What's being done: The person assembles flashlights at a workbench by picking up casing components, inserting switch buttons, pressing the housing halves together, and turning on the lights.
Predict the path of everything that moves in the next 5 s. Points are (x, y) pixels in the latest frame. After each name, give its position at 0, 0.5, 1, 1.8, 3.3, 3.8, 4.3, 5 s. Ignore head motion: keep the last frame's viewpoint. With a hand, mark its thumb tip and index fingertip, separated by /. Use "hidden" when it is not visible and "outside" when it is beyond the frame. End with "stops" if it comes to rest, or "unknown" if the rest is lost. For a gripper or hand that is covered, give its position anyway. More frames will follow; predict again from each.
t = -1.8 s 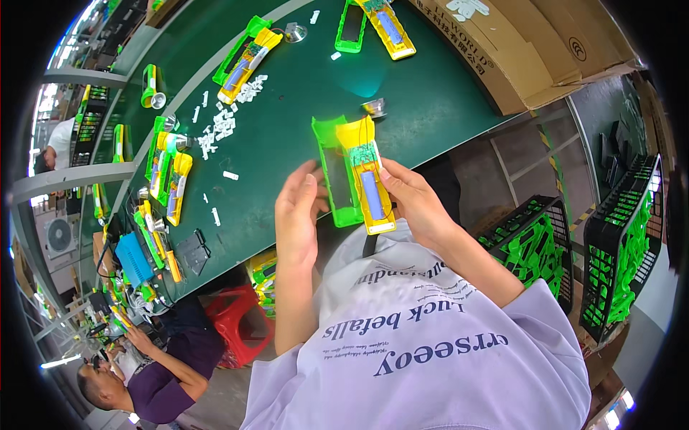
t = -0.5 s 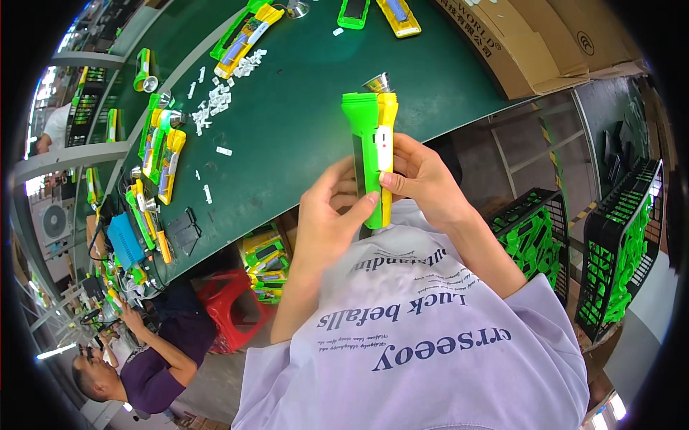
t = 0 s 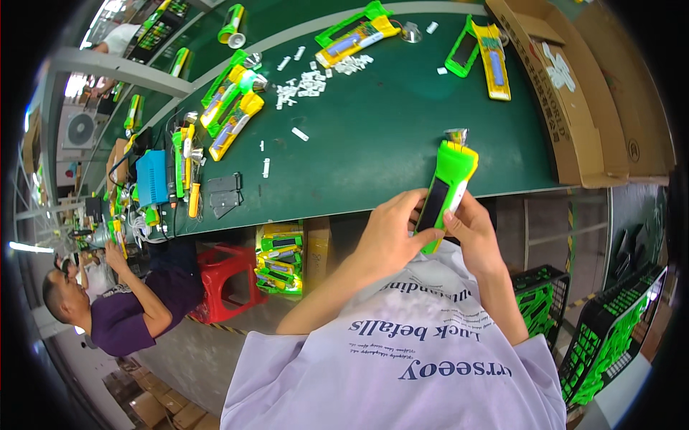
green and yellow flashlight: (446, 193) (455, 159) (443, 143) (382, 181) (370, 173) (367, 174) (351, 168) (378, 168)
left hand: (435, 231)/(432, 197) (421, 242)/(410, 211) (320, 207)/(308, 204) (321, 118)/(331, 115) (464, 93)/(473, 90) (453, 103)/(461, 99) (384, 105)/(390, 101) (265, 176)/(270, 172)
right hand: (440, 215)/(437, 185) (432, 175)/(439, 153) (425, 143)/(429, 123) (369, 203)/(381, 165) (333, 202)/(354, 178) (329, 203)/(344, 184) (326, 195)/(336, 183) (348, 191)/(358, 165)

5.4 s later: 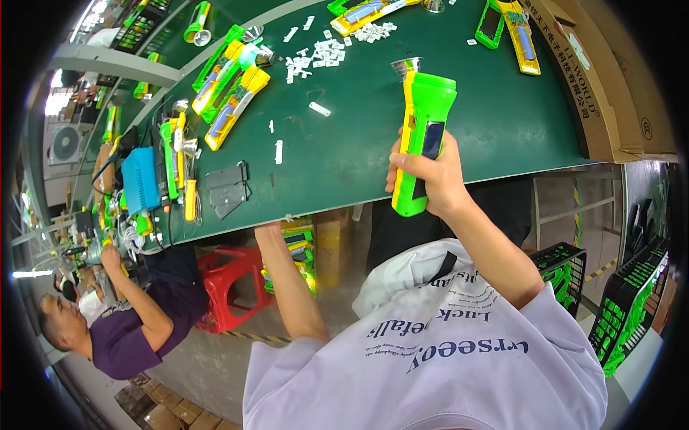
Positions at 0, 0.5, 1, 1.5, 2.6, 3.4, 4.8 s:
green and yellow flashlight: (422, 142) (419, 137) (492, 141) (499, 144) (471, 163) (491, 178) (497, 173)
handful of white plastic covers: hidden (257, 294) (298, 110) (324, 102) (316, 88) stops
white oval plastic cover: hidden hidden hidden hidden (357, 69) (462, 154) (490, 166)
left hand: (256, 195)/(261, 191) (235, 282)/(240, 271) (308, 89)/(295, 80) (340, 85)/(334, 56) (351, 107)/(351, 91) (460, 156)/(454, 128) (490, 184)/(496, 159)
right hand: (392, 159)/(401, 139) (392, 152)/(398, 134) (471, 146)/(468, 131) (482, 146)/(479, 131) (463, 191)/(450, 159) (481, 207)/(472, 180) (480, 203)/(477, 165)

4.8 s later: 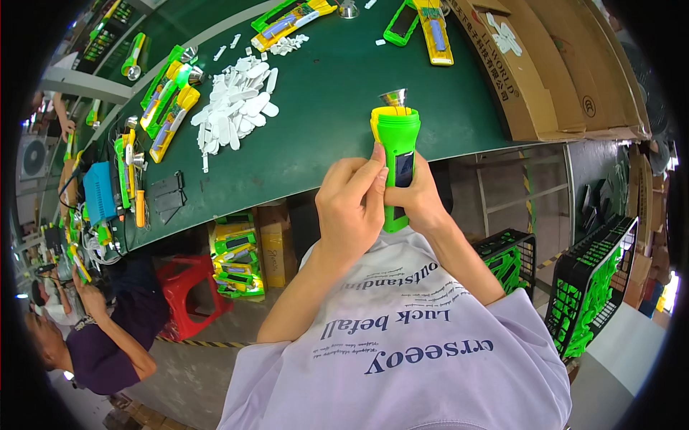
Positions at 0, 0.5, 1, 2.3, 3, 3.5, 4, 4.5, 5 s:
green and yellow flashlight: (396, 163) (408, 167) (410, 175) (401, 189) (424, 177) (423, 177) (423, 183) (430, 195) (425, 196)
white oval plastic cover: (380, 157) (392, 159) (397, 168) hidden hidden hidden hidden hidden hidden
small white switch button: hidden hidden hidden hidden hidden (345, 91) (415, 179) (427, 190) (423, 190)
left hand: (382, 173)/(385, 150) (395, 178)/(393, 161) (401, 185)/(398, 173) (388, 109)/(392, 98) (306, 39)/(296, 37) (352, 100)/(339, 93) (408, 176)/(408, 172) (419, 188)/(415, 183) (417, 189)/(411, 182)
right hand: (380, 193)/(376, 157) (395, 198)/(389, 164) (394, 208)/(389, 172) (391, 212)/(385, 192) (410, 204)/(404, 188) (409, 203)/(403, 187) (418, 222)/(402, 199) (434, 244)/(410, 215) (427, 245)/(406, 217)

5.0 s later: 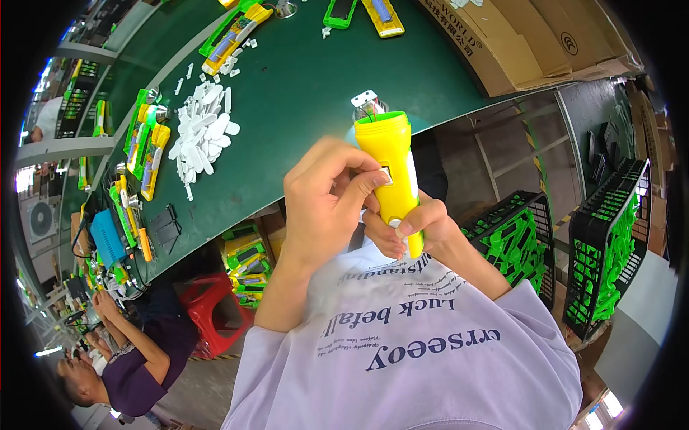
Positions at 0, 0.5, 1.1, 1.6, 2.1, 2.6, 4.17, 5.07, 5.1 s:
green and yellow flashlight: (392, 181) (384, 189) (385, 187) (379, 193) (362, 189) (354, 196) (138, 56) (132, 66) (132, 66)
green and yellow flashlight: hidden hidden hidden hidden hidden hidden hidden (226, 36) (236, 50)
small white switch button: (385, 175) (369, 184) hidden hidden hidden hidden hidden hidden hidden
left hand: (379, 175)/(370, 169) (365, 179)/(357, 139) (365, 176)/(359, 142) (373, 186)/(360, 151) (358, 193)/(339, 145) (360, 206)/(326, 163) (151, 54)/(135, 60) (197, 69)/(216, 44) (218, 91)/(233, 70)
right hand: (403, 233)/(377, 206) (386, 238)/(370, 215) (392, 232)/(373, 211) (386, 240)/(372, 222) (379, 234)/(362, 220) (370, 243)/(364, 230) (365, 135)/(376, 92) (335, 119)/(333, 91) (329, 116)/(323, 93)

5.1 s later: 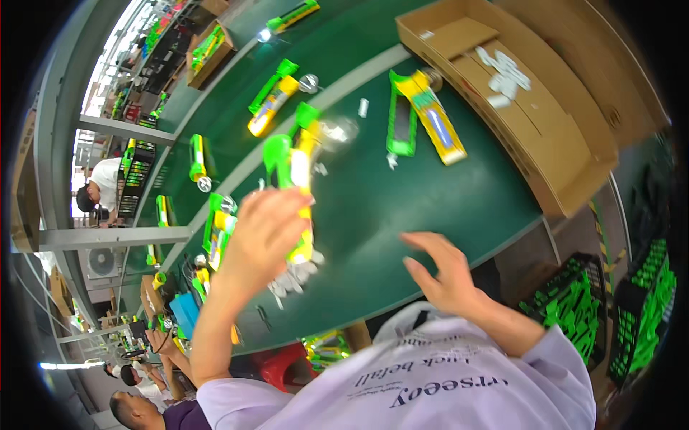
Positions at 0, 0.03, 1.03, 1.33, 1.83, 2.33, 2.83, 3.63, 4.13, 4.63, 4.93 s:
green and yellow flashlight: (291, 188) (309, 214) (429, 323) (423, 318) (421, 311) (427, 305) (436, 288) (461, 290) (458, 293) (459, 297) (460, 299)
white oval plastic cover: hidden hidden hidden hidden hidden hidden hidden (297, 184) (337, 221) (358, 238) (372, 249)
left hand: (270, 222)/(286, 206) (300, 254)/(313, 244) (411, 360)/(410, 337) (419, 341)/(400, 298) (425, 335)/(403, 294) (430, 323)/(416, 295) (434, 295)/(422, 296) (302, 205)/(292, 197) (333, 217)/(327, 216) (365, 246)/(370, 234) (374, 257)/(373, 239)
right hand: (408, 261)/(403, 229) (403, 266)/(394, 234) (448, 326)/(415, 300) (436, 322)/(415, 298) (430, 307)/(420, 287) (430, 309)/(418, 290) (418, 307)/(429, 274) (443, 308)/(451, 279) (440, 310)/(448, 283) (445, 316)/(447, 287) (446, 320)/(444, 291)

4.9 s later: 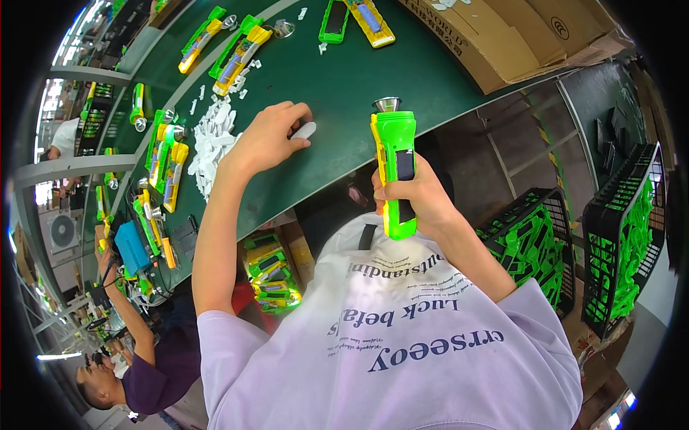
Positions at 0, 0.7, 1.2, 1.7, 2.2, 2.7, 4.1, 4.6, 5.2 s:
green and yellow flashlight: (396, 172) (396, 174) (395, 174) (375, 173) (364, 167) (371, 162) (409, 170) (408, 178) (406, 189)
white oval plastic cover: (304, 132) (358, 159) (380, 173) (358, 173) hidden hidden hidden hidden hidden
small white switch button: hidden hidden hidden hidden hidden hidden (387, 157) (399, 165) (398, 174)
left hand: (305, 140)/(305, 122) (350, 165)/(351, 139) (375, 177)/(377, 165) (377, 160)/(371, 157) (363, 143)/(355, 142) (375, 148)/(363, 138) (380, 151)/(381, 146) (398, 160)/(381, 127) (400, 169)/(389, 129)
right hand: (381, 195)/(378, 166) (378, 202)/(377, 163) (376, 200)/(373, 158) (363, 206)/(379, 175) (357, 212)/(375, 176) (364, 203)/(378, 172) (412, 216)/(389, 186) (407, 225)/(389, 198) (396, 232)/(387, 226)

